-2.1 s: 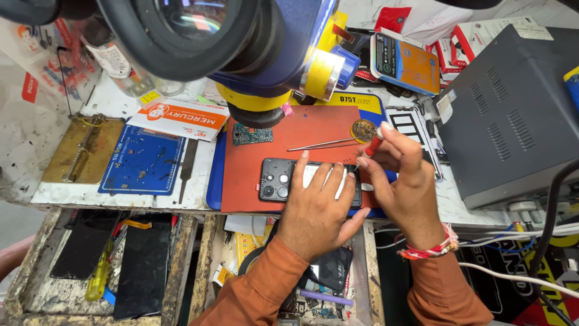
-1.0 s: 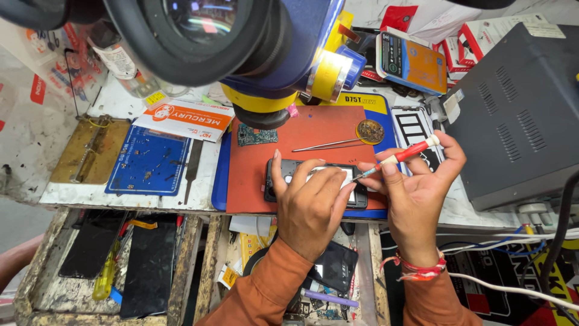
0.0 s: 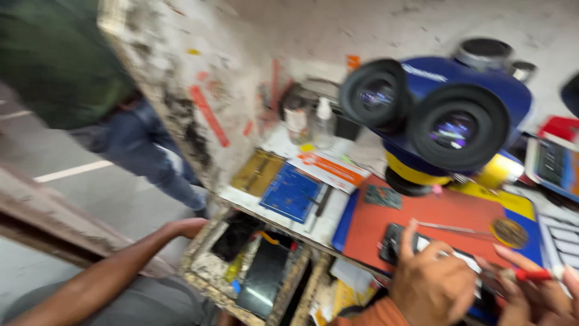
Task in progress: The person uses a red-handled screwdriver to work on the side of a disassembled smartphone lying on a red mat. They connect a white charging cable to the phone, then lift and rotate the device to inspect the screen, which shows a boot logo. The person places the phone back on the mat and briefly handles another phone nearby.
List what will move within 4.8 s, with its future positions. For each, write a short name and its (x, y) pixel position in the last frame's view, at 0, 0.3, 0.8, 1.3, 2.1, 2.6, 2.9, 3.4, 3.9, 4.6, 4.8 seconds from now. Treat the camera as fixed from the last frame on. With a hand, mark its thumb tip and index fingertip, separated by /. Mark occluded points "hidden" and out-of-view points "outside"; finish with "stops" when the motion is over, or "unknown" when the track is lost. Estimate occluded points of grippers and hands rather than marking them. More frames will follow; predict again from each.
red-handled precision screwdriver: (527, 274) (536, 270) (555, 281) (551, 272) (524, 264) (532, 269) (522, 264) (523, 265) (517, 265) (550, 252) (543, 249)
left hand: (473, 286)/(463, 283) (477, 283)/(464, 280) outside/(492, 280) (503, 318)/(490, 278) (495, 319)/(488, 290) (495, 315)/(483, 290) (497, 316)/(482, 297) stops
right hand: (513, 269)/(527, 271) (516, 283)/(578, 274) (537, 286)/outside (532, 280)/outside (512, 271)/(556, 247) (514, 271)/(560, 254) (516, 272)/(548, 250) (518, 275)/(554, 254) (503, 274)/(545, 248) (531, 257)/outside (525, 252)/outside

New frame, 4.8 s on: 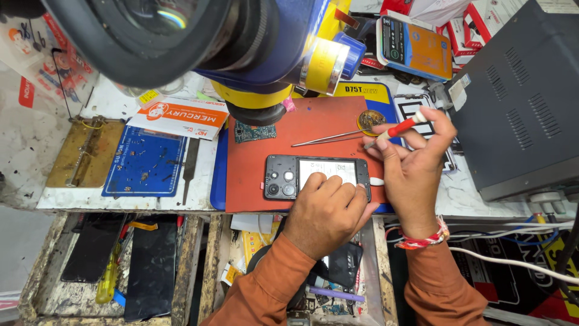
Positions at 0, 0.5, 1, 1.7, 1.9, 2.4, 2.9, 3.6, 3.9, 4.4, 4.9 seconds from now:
red-handled precision screwdriver: (394, 131) (402, 154) (396, 168) (405, 157) (397, 162) (393, 164) (395, 165) (395, 159) (391, 137) (401, 153) (402, 153)
left hand: (374, 207)/(359, 195) (356, 186)/(352, 180) (355, 189)/(349, 185) (371, 206)/(360, 187) (371, 207)/(360, 186) (372, 209)/(361, 186) (372, 212)/(360, 186) (381, 215)/(359, 187) (379, 210)/(359, 187) (346, 186)/(348, 178) (356, 189)/(356, 182)
right hand: (383, 140)/(420, 112) (388, 160)/(434, 130) (378, 176)/(426, 151) (390, 167)/(439, 136) (382, 171)/(427, 137) (378, 169)/(409, 139) (386, 171)/(415, 151) (389, 164)/(421, 134) (384, 143)/(420, 125) (389, 157)/(436, 135) (399, 158)/(433, 132)

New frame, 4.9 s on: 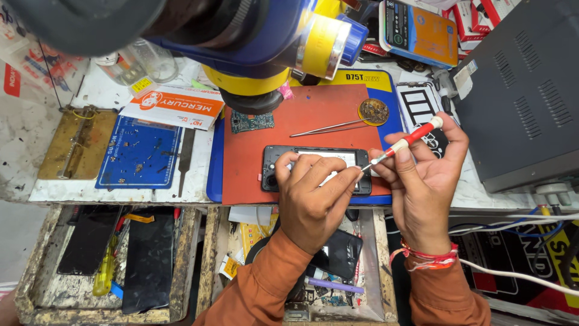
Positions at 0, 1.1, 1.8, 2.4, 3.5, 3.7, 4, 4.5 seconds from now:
red-handled precision screwdriver: (404, 142) (403, 142) (387, 146) stops
left hand: (356, 180)/(356, 173) (373, 200)/(357, 168) stops
right hand: (402, 148)/(437, 120) (392, 149)/(434, 117) (383, 151)/(408, 123) (380, 149)/(413, 125) (382, 151)/(412, 121) (375, 155)/(415, 127) (369, 152)/(408, 124) (381, 154)/(414, 122)

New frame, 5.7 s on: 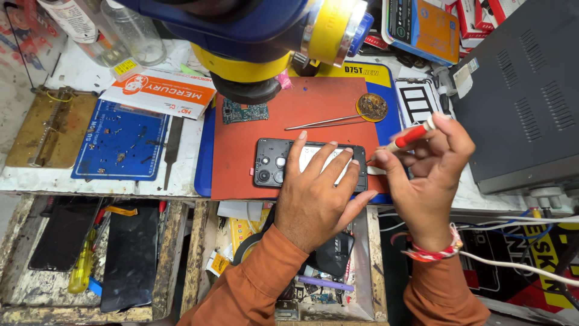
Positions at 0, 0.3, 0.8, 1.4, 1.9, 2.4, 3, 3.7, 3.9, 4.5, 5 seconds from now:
red-handled precision screwdriver: (402, 141) (420, 138) (419, 142) (406, 142) (401, 139) (413, 138) (380, 139) (404, 127) (426, 107) (383, 108) (404, 136)
left hand: (371, 197)/(353, 165) (370, 192)/(352, 162) (359, 180)/(355, 172) (360, 181)/(355, 172) (360, 180)/(355, 172) (364, 185)/(357, 166) (360, 183)/(356, 169) (360, 183)/(356, 169) (360, 181)/(356, 169) (361, 181)/(355, 168) (352, 174)/(352, 165)
right hand: (380, 151)/(436, 117) (402, 149)/(465, 118) (403, 149)/(468, 120) (390, 153)/(443, 121) (385, 150)/(434, 118) (398, 149)/(453, 118) (368, 168)/(372, 162) (395, 142)/(396, 139) (410, 126)/(406, 108) (372, 115)/(418, 79) (388, 145)/(451, 110)

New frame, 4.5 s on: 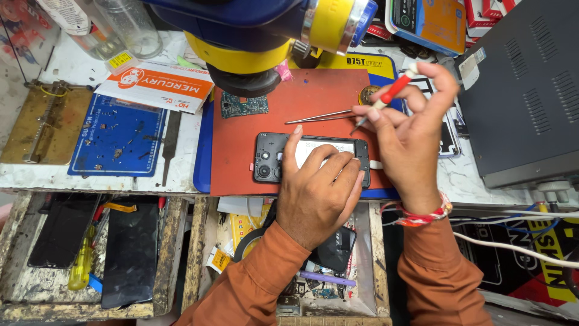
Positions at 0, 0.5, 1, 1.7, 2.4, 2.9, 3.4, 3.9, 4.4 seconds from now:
red-handled precision screwdriver: (385, 101) (406, 129) (413, 135) (415, 139) (419, 144) (417, 144) (422, 146) (413, 151) (395, 168)
left hand: (361, 175)/(356, 162) (353, 168)/(353, 158) (356, 170)/(355, 162) (357, 172)/(358, 165) (359, 175)/(360, 165) (362, 176)/(361, 167) (371, 195)/(357, 163) stops
right hand: (373, 108)/(421, 70) (390, 138)/(456, 102) (394, 142)/(473, 104) (398, 146)/(473, 113) (400, 150)/(474, 125) (400, 151)/(467, 125) (405, 146)/(474, 120) (395, 158)/(459, 128) (384, 174)/(429, 150)

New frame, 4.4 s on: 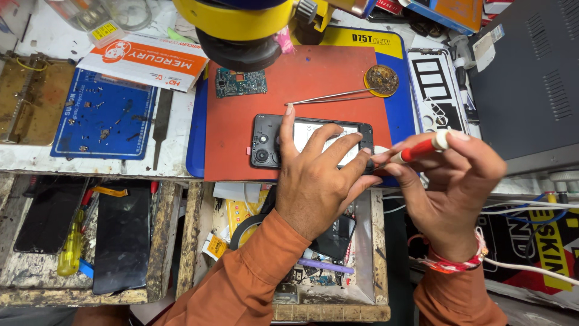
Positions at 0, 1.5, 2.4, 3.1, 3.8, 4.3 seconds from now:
red-handled precision screwdriver: (407, 155) (402, 153) (409, 151) (412, 149) (473, 175) (466, 165)
left hand: (375, 186)/(366, 155) (370, 185)/(367, 153) (373, 184)/(368, 152) (379, 180)/(372, 153) (388, 195)/(373, 197) (397, 194)/(396, 187)
right hand: (393, 161)/(448, 136) (408, 152)/(443, 150) (402, 152)/(447, 133) (403, 154)/(461, 130) (480, 171)/(538, 163) (474, 162)/(524, 150)

